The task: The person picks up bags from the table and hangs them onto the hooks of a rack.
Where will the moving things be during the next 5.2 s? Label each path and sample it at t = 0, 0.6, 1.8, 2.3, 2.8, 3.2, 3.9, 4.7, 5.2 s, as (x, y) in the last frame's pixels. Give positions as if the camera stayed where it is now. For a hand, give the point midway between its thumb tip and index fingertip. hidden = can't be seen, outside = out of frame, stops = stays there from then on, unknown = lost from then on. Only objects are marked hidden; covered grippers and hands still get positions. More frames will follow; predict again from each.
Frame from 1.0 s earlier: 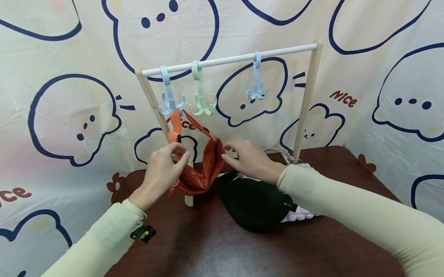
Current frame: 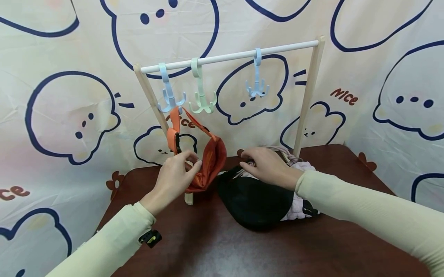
left hand: (197, 162) (206, 168) (220, 180) (222, 183) (224, 183) (224, 184) (225, 181) stops
right hand: (236, 161) (244, 165) (264, 166) (269, 167) stops

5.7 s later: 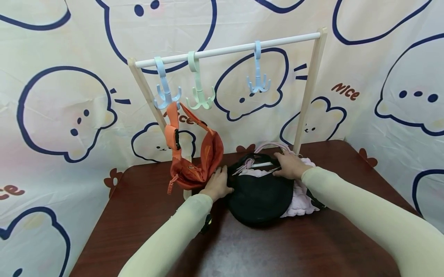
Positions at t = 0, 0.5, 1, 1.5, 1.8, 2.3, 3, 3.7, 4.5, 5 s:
black crescent shoulder bag: (260, 198) (260, 198) (260, 198) (261, 201) (261, 201) (260, 204) (261, 207) (261, 213) (261, 220) (261, 226)
right hand: (269, 164) (270, 161) (270, 162) (271, 163) (270, 156) (269, 154) (270, 155) (272, 156) (272, 163) (273, 170)

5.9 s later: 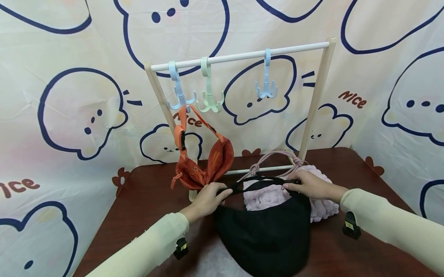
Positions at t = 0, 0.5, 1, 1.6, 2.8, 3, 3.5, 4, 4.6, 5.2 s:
black crescent shoulder bag: (265, 237) (264, 237) (263, 237) (262, 237) (260, 233) (259, 232) (258, 230) stops
left hand: (226, 193) (224, 196) (223, 196) (221, 193) (221, 185) (221, 183) (220, 179) (219, 179) (218, 179) (215, 178)
right hand: (280, 187) (283, 189) (281, 188) (283, 183) (283, 177) (282, 176) stops

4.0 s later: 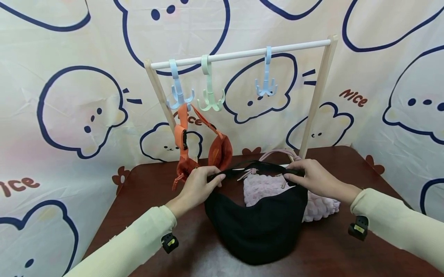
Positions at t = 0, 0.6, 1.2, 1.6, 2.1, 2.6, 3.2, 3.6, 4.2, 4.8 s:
black crescent shoulder bag: (258, 229) (257, 229) (256, 227) (254, 222) (253, 220) (252, 217) (251, 215) (249, 212) (248, 211) (247, 209)
left hand: (220, 178) (219, 178) (216, 177) (214, 174) (213, 173) (212, 172) (211, 169) (210, 167) (210, 166) (208, 163)
right hand: (281, 175) (280, 175) (280, 173) (279, 169) (278, 167) (278, 164) (277, 161) (277, 161) (275, 158) (272, 156)

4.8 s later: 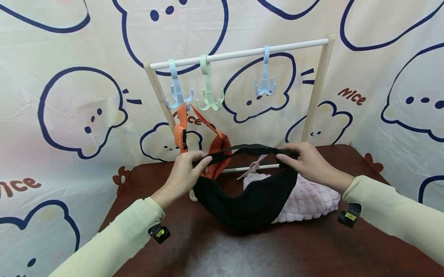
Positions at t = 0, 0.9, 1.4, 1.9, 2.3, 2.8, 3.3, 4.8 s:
black crescent shoulder bag: (246, 207) (243, 205) (242, 202) (241, 201) (239, 199) (238, 197) (236, 195) (230, 188)
left hand: (207, 162) (207, 158) (207, 156) (205, 155) (205, 153) (204, 150) (201, 146) (198, 135)
right hand: (271, 155) (266, 153) (264, 150) (263, 148) (262, 146) (260, 143) (258, 138) (247, 127)

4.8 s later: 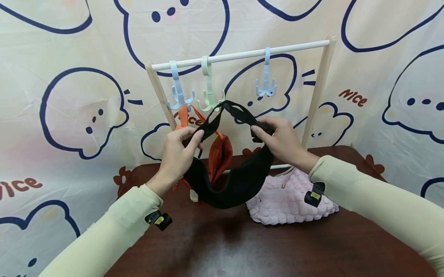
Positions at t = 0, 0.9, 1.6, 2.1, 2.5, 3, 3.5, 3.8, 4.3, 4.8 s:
black crescent shoulder bag: (231, 189) (228, 187) (227, 186) (227, 188) (227, 189) (226, 192) (223, 191) (222, 189) stops
left hand: (199, 136) (196, 127) (197, 125) (198, 125) (198, 128) (199, 136) (200, 138) (201, 140) (204, 141) (201, 138)
right hand: (248, 128) (241, 120) (240, 116) (239, 119) (238, 124) (236, 130) (234, 137) (231, 140) stops

